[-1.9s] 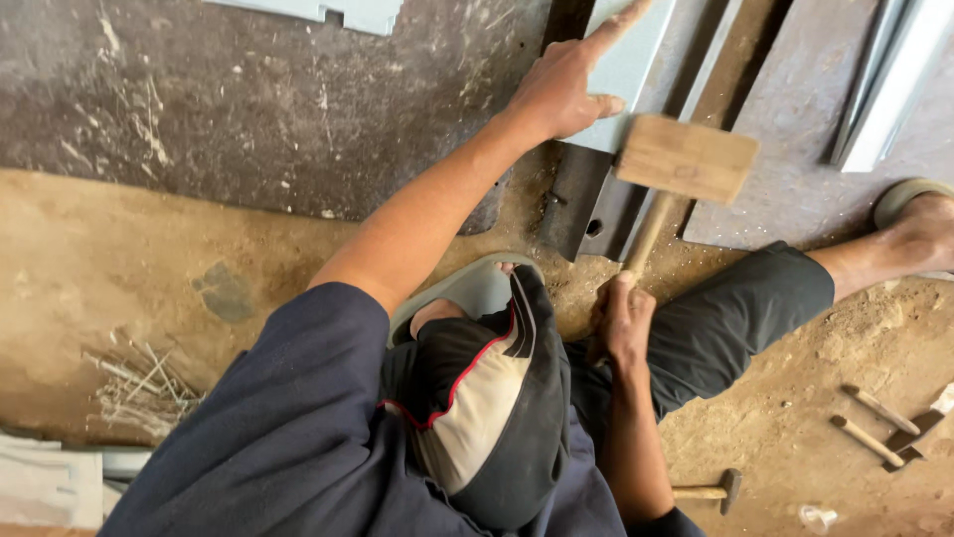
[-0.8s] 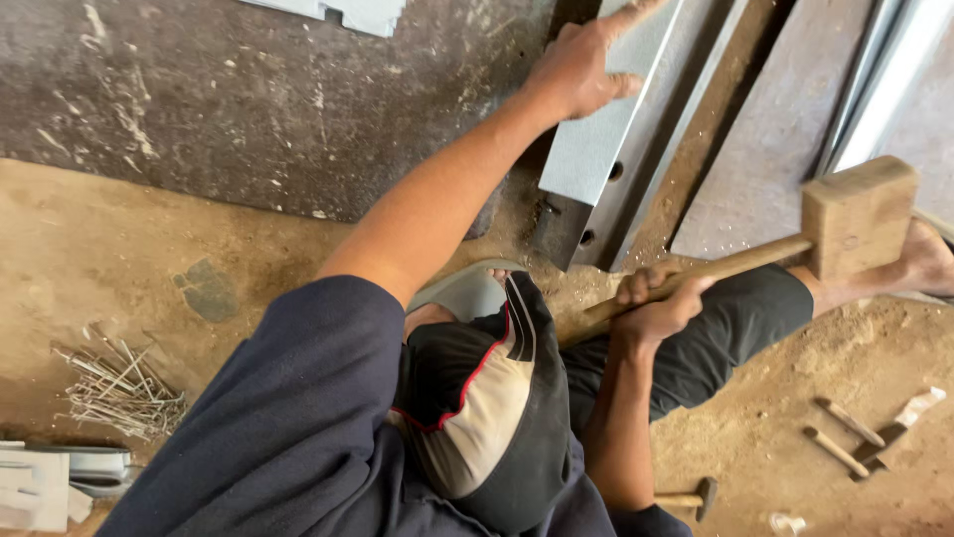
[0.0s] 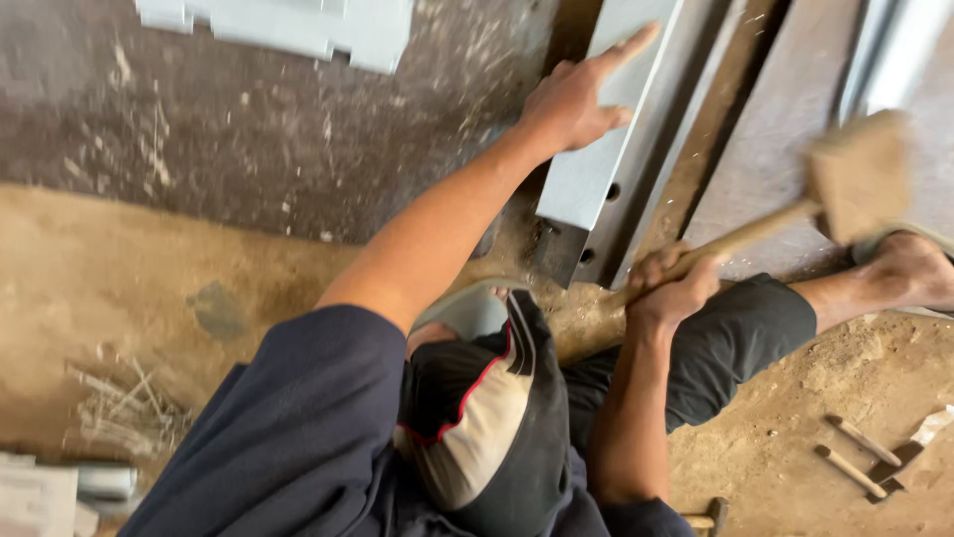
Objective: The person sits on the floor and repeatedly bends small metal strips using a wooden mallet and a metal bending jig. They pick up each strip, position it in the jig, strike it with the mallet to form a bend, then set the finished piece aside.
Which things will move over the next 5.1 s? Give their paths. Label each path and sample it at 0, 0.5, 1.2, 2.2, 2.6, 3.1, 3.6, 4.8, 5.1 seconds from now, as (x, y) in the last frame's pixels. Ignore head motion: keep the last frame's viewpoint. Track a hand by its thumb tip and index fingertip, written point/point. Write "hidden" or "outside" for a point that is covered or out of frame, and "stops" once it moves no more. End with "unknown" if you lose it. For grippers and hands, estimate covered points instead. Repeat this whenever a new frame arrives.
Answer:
wooden mallet: (859, 179) (807, 126) (902, 87) (670, 163) (677, 174) stops
galvanized metal strip: (605, 104) (616, 94) (614, 91) (562, 94) (568, 131) stops
left hand: (627, 116)/(649, 18) (627, 121)/(652, 21) (627, 118)/(657, 14) (543, 71)/(551, 68) (544, 154)/(553, 166) (512, 320)/(518, 311) (502, 329)/(506, 320) (507, 201)/(518, 213) (424, 287)/(433, 309)
right hand: (699, 254)/(665, 259) (707, 225)/(669, 245) (715, 180)/(683, 201) (589, 233)/(562, 268) (617, 272)/(614, 280) outside unknown

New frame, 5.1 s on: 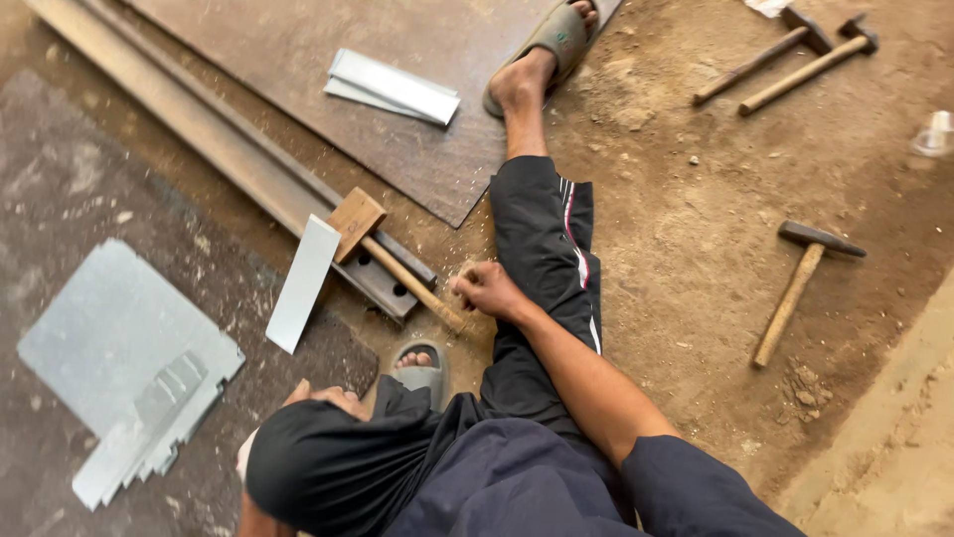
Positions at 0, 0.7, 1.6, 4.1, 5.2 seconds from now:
wooden mallet: (353, 225) (353, 225) (353, 225) (389, 218) (301, 182)
galvanized metal strip: (303, 283) (303, 283) (308, 237) hidden (312, 252)
left hand: (300, 414)/(337, 418) (327, 374)/(349, 363) (321, 247)/(333, 252) unknown
right hand: (450, 282)/(456, 292) (473, 284)/(480, 294) (370, 271)/(379, 265) (456, 289)/(473, 316) (387, 225)/(402, 248)

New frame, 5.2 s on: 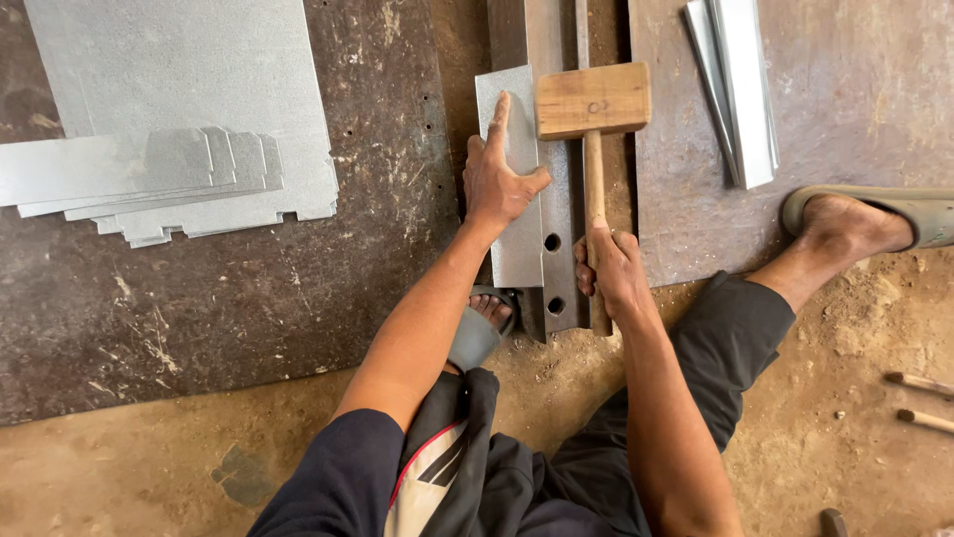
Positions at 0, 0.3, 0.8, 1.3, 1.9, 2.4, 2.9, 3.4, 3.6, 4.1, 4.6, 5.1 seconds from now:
wooden mallet: (592, 103) (665, 49) (752, 98) (843, 87) (762, 64) (592, 141) (588, 167) (638, 104) (681, 171) (745, 255) (698, 268) (670, 175)
galvanized metal strip: (513, 176) (513, 176) (512, 175) (513, 173) (516, 176) (513, 186) (507, 166) (508, 153) (509, 157) (511, 176) (511, 172) (506, 153)
left hand: (542, 176)/(499, 93) (541, 175)/(498, 93) (540, 174)/(498, 93) (543, 171)/(501, 90) (542, 175)/(506, 95) (549, 176)/(508, 117) (523, 255)/(506, 157) (522, 238)/(504, 142) stops
right hand: (599, 221)/(588, 256) (621, 223)/(600, 249) (615, 231)/(605, 259) (654, 231)/(620, 255) (635, 190)/(618, 212) (541, 261)/(558, 281) (566, 267)/(567, 299) (612, 254)/(604, 290) (612, 289)/(604, 317) (627, 343)/(607, 365) (610, 367)/(592, 390) (613, 305)/(591, 322)

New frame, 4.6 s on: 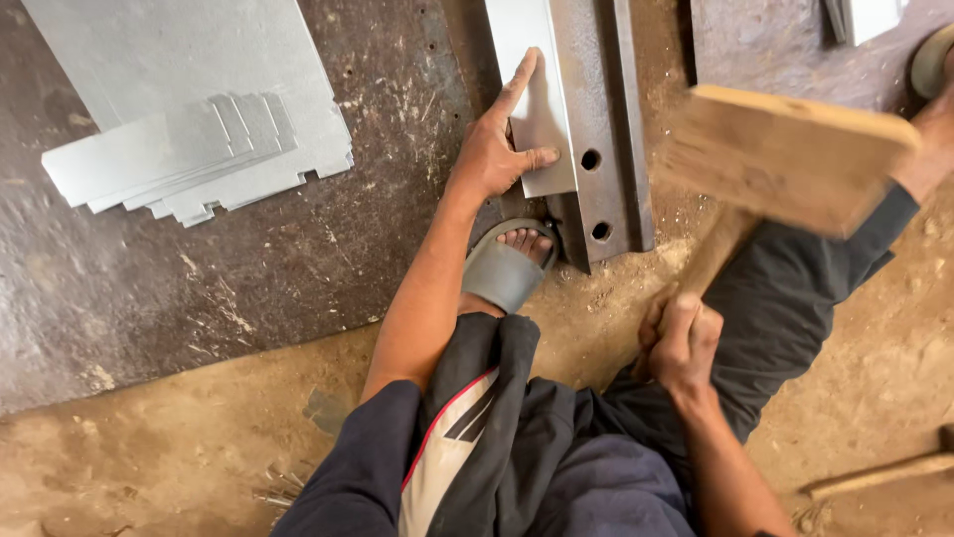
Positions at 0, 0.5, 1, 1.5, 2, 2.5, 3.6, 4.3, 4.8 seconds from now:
wooden mallet: (778, 161) (736, 44) outside outside outside (658, 43) (850, 100) (662, 63) outside
galvanized metal strip: (534, 81) (524, 58) (526, 55) (524, 54) (529, 56) (537, 64) (540, 76) (539, 63) (539, 60)
left hand: (557, 163)/(530, 54) (554, 161)/(527, 48) (558, 158)/(531, 47) (557, 156)/(529, 46) (561, 152)/(530, 41) (570, 146)/(532, 38) (572, 141)/(523, 46) stops
right hand: (669, 289)/(649, 316) (666, 221)/(642, 244) (639, 141)/(635, 181) (660, 108)/(648, 132) (660, 139)/(645, 172) (671, 190)/(661, 211) (709, 260)/(688, 276) (708, 200)/(676, 234) (706, 132)/(680, 159)

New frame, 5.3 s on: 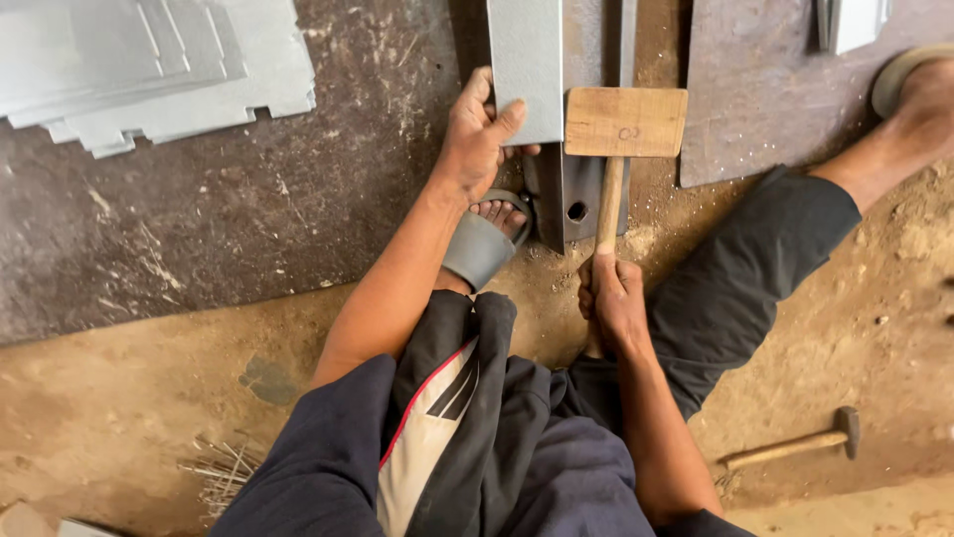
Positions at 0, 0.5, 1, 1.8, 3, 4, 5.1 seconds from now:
wooden mallet: (625, 124) (815, 123) (882, 356) (873, 241) (632, 44) outside outside
left hand: (526, 111)/(520, 89) (536, 93)/(528, 64) (536, 89)/(529, 62) (535, 84)/(531, 72) outside outside outside
right hand: (605, 249)/(590, 283) (668, 290)/(642, 296) (712, 315)/(698, 304) (653, 280)/(636, 299) (578, 196)/(581, 227) (654, 191)/(641, 209) (658, 147)/(638, 183)

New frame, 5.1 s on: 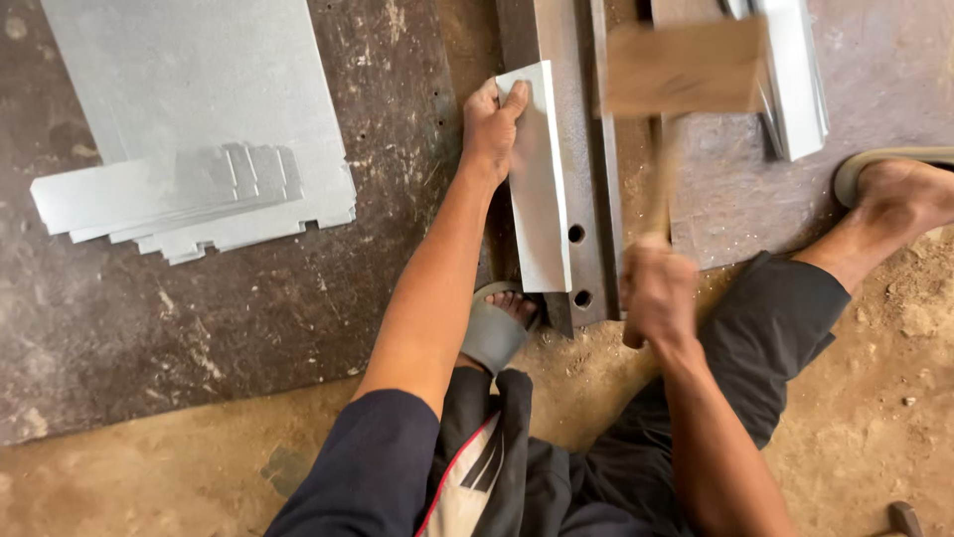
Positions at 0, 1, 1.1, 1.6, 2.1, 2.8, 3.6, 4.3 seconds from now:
wooden mallet: (683, 70) (611, 153) (616, 171) (624, 164) (781, 259) (712, 274) (660, 166) (799, 104)
left hand: (527, 78)/(533, 79) (541, 259)/(520, 164) (541, 252)/(521, 154) (537, 241)/(515, 140) (536, 238)/(517, 144) (536, 239)/(515, 140) (539, 240)/(525, 132) (543, 240)/(527, 127)
right hand: (645, 243)/(633, 273) (586, 276)/(591, 313) (604, 280)/(598, 320) (649, 308)/(635, 331) (648, 361)/(627, 382) (628, 393)/(609, 421) (654, 314)/(634, 342) (663, 228)/(638, 255)

